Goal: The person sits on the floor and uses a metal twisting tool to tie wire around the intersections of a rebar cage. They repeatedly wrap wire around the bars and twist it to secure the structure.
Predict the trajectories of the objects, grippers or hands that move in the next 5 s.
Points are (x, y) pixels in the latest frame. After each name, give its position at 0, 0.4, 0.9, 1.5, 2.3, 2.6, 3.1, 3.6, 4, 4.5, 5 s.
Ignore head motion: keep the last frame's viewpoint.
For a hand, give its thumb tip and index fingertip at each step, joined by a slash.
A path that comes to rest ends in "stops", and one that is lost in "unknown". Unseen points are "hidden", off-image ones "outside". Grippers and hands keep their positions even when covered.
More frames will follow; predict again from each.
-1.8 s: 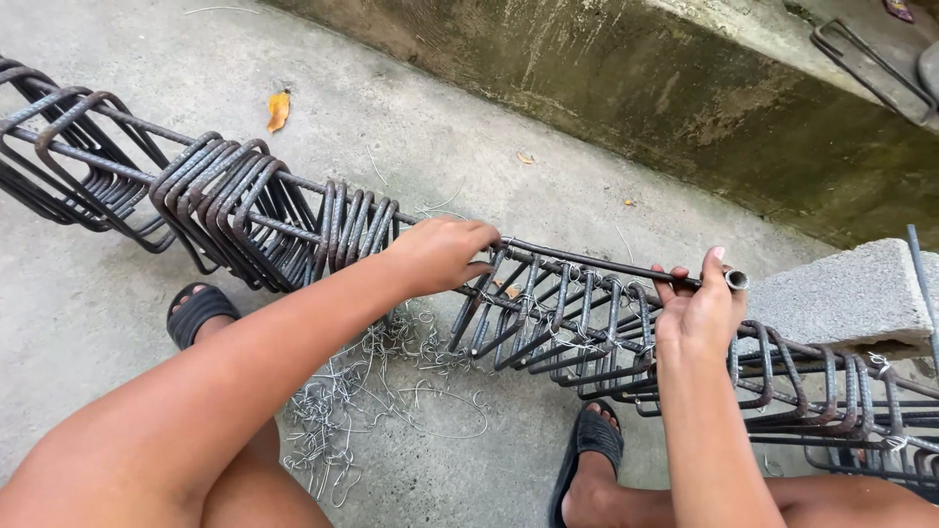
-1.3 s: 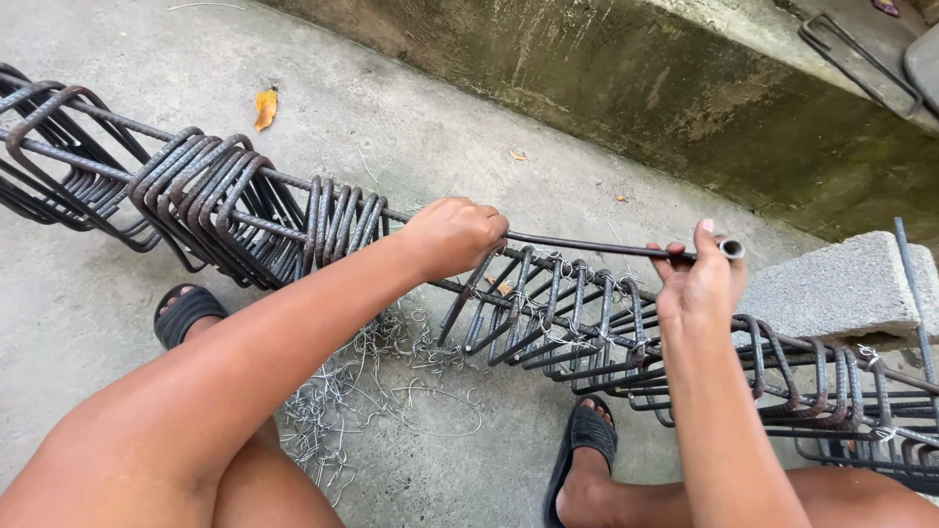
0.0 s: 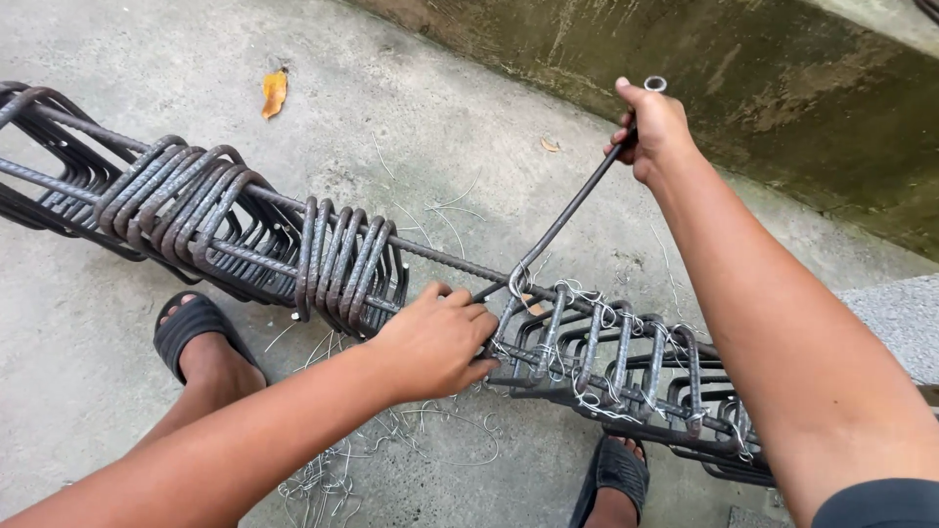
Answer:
metal T-handle twisting tool: (584, 191) (579, 175) (484, 156) (306, 254) (490, 458) (507, 468) (508, 449) (515, 466) (484, 486) (658, 418) (792, 380)
left hand: (498, 367)/(479, 331) (498, 364)/(477, 329) (497, 358)/(482, 322) (492, 375)/(475, 331) (470, 359)/(513, 255) (469, 372)/(527, 256) (479, 377)/(524, 256) (485, 379)/(528, 259) (483, 376)/(524, 258) (494, 381)/(534, 265) (490, 385)/(533, 266)
right hand: (626, 79)/(624, 103) (609, 63)/(612, 75) (416, 27)/(424, 37) (247, 272)/(229, 228) outside outside outside outside/(480, 519) outside/(469, 521) (620, 413)/(566, 426) (682, 380)/(708, 374)

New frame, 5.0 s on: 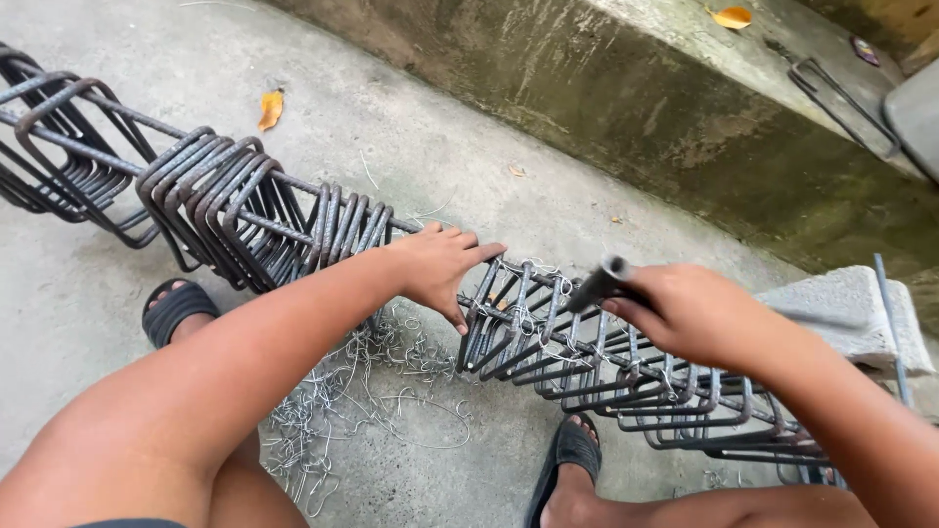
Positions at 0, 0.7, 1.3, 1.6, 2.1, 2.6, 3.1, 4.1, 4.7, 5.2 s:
metal T-handle twisting tool: (690, 301) (597, 279) (608, 290) (609, 288) (601, 291) (605, 297) (599, 275) (638, 230) (700, 242) (598, 279)
left hand: (469, 339)/(504, 245) (465, 338)/(502, 244) (467, 336)/(504, 243) (467, 338)/(503, 246) (467, 339)/(504, 246) (466, 340)/(506, 245) (457, 337)/(485, 242) (444, 312)/(455, 224) (472, 344)/(502, 242) (483, 336)/(504, 250)
right hand: (616, 308)/(636, 306) (550, 294)/(548, 292) (548, 308)/(544, 309) (552, 300)/(546, 303) (550, 299)/(543, 302) (546, 307)/(541, 305) (518, 293)/(523, 285) (534, 241)/(550, 238) (715, 260)/(728, 262) (611, 300)/(608, 306)

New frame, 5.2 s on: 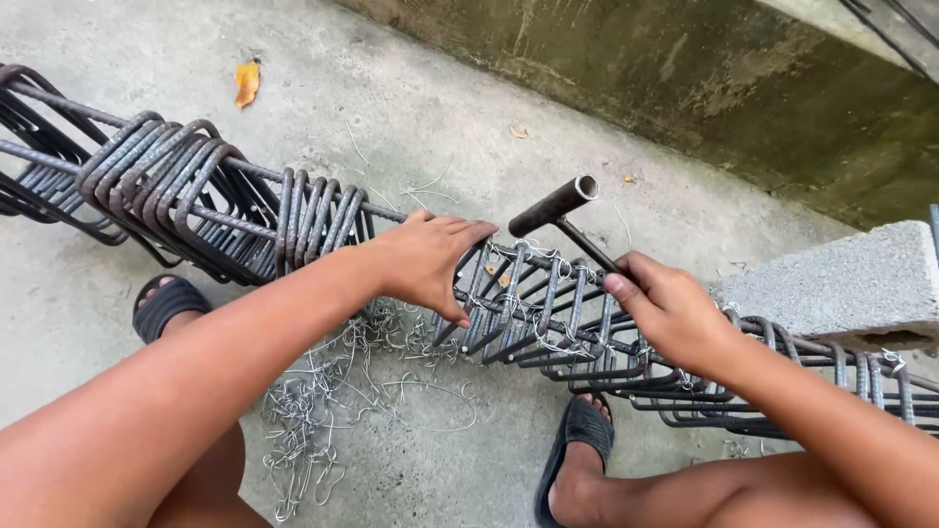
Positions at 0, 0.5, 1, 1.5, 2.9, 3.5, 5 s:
metal T-handle twisting tool: (599, 257) (621, 246) (565, 280) (570, 267) outside outside outside
left hand: (468, 328)/(491, 228) (467, 328)/(487, 226) (467, 327)/(487, 226) (468, 327)/(488, 226) (484, 340)/(524, 238) (492, 331)/(520, 236) (521, 349)/(551, 274)
right hand: (613, 281)/(611, 286) (624, 273)/(616, 284) (578, 304)/(588, 315) (584, 291)/(586, 302) outside outside outside

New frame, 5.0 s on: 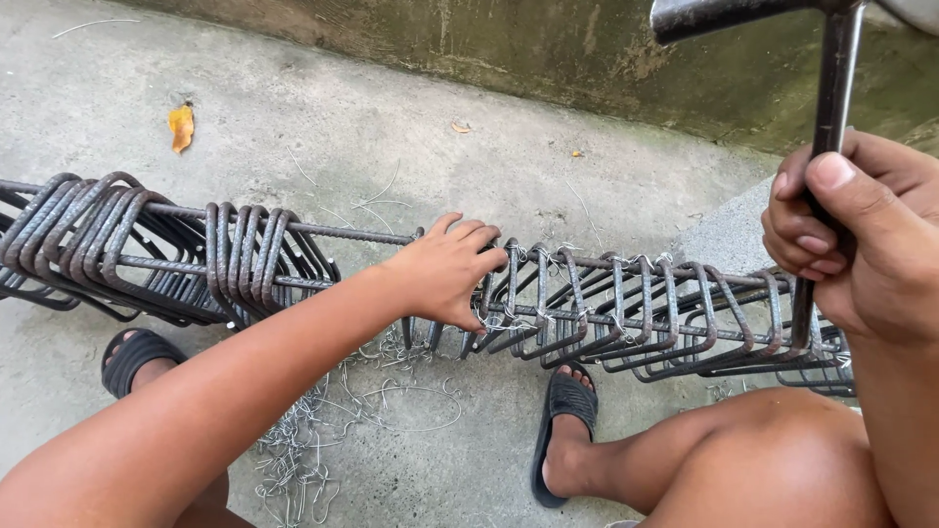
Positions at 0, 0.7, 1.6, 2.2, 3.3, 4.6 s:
metal T-handle twisting tool: (830, 132) (561, 246) (583, 257) (586, 254) (627, 278) (619, 293)
left hand: (478, 336)/(494, 260) (482, 339)/(498, 261) (483, 332)/(487, 269) (485, 332)/(489, 270) (485, 334)/(497, 271) (512, 291)/(525, 264)
right hand: (822, 169)/(787, 192) (575, 256)/(564, 244) (580, 252)/(567, 249) (585, 249)/(568, 249) (621, 283)/(614, 276) (595, 301)/(589, 288)

